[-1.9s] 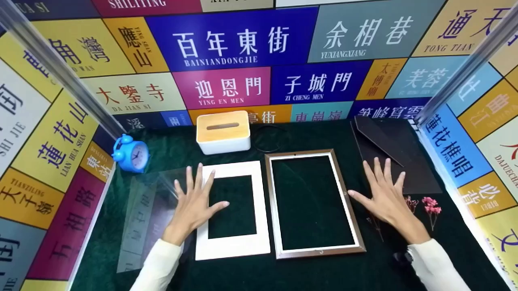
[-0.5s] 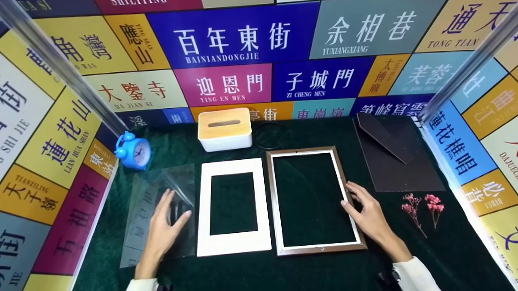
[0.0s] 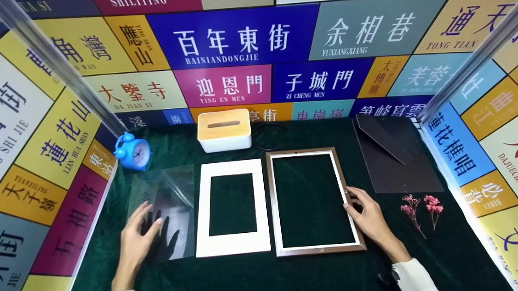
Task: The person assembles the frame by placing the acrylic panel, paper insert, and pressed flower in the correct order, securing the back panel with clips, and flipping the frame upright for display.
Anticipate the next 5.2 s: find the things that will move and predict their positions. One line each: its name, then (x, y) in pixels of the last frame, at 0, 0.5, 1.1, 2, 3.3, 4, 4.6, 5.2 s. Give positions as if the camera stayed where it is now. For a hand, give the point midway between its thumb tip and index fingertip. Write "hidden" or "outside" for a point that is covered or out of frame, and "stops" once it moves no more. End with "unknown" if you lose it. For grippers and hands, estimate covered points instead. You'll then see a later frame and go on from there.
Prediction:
clear acrylic panel: (159, 214) (159, 214) (160, 214) (158, 216) (144, 209) (170, 195) (213, 185) (256, 183)
left hand: (162, 208) (133, 217) (135, 224) (131, 228) (113, 217) (139, 205) (186, 194) (227, 193)

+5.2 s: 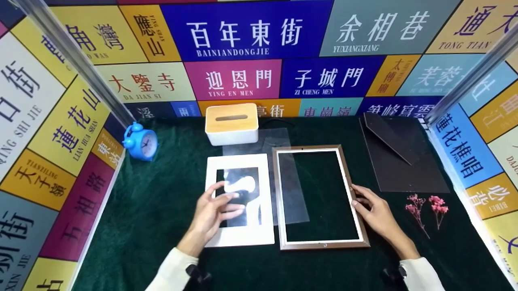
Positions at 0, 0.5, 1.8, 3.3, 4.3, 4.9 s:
clear acrylic panel: (262, 176) (286, 180) (319, 192) stops
left hand: (234, 185) (257, 189) (291, 197) (292, 198) (285, 191) (283, 191)

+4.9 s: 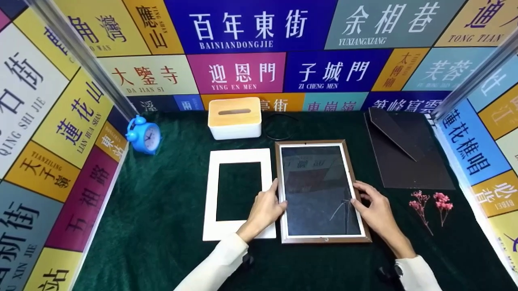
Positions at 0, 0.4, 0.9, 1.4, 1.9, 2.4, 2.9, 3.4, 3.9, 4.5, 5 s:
white paper mat insert: (240, 193) (240, 193) (240, 193) (240, 193) (240, 193) (240, 193) (240, 193) (240, 193) (235, 193) (231, 193) (231, 184)
left hand: (285, 185) (283, 183) (268, 184) (231, 182) (212, 188) (214, 191) (216, 192) (214, 195) (211, 190) (205, 189) (201, 184)

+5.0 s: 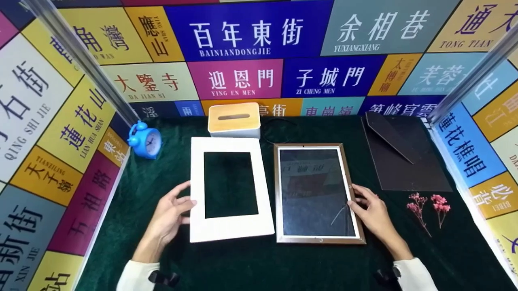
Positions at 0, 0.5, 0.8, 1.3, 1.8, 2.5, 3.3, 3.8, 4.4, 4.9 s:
white paper mat insert: (230, 187) (255, 187) (271, 186) (295, 185) (310, 185) (317, 186) (315, 190) stops
left hand: (201, 187) (227, 187) (243, 186) (266, 184) (282, 184) (289, 185) (288, 184) (285, 184) stops

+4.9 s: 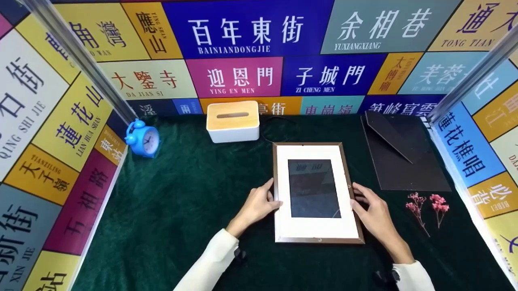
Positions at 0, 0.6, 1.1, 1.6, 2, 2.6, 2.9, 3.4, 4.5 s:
dense pink dried flower sprig: hidden (378, 206) (378, 206) (378, 206) (378, 206) (374, 206) (369, 197) (350, 184) (299, 171)
right hand: (357, 188) (374, 193) (389, 202) (387, 211) (386, 216) (387, 216) (381, 207) (364, 191) (311, 175)

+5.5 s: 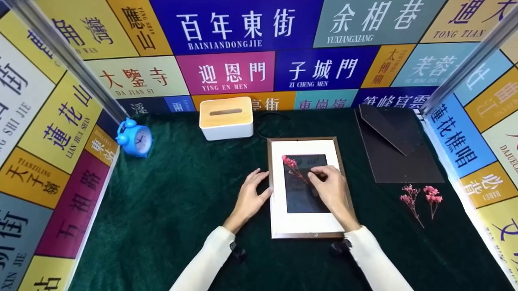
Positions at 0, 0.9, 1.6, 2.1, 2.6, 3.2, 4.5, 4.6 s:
sparse pink dried flower sprig: (410, 201) (410, 201) (410, 201) (410, 201) (410, 201) (409, 200) (340, 167) (329, 167)
right hand: (315, 169) (383, 178) (416, 191) (417, 197) (419, 206) (419, 207) (348, 175) (342, 174)

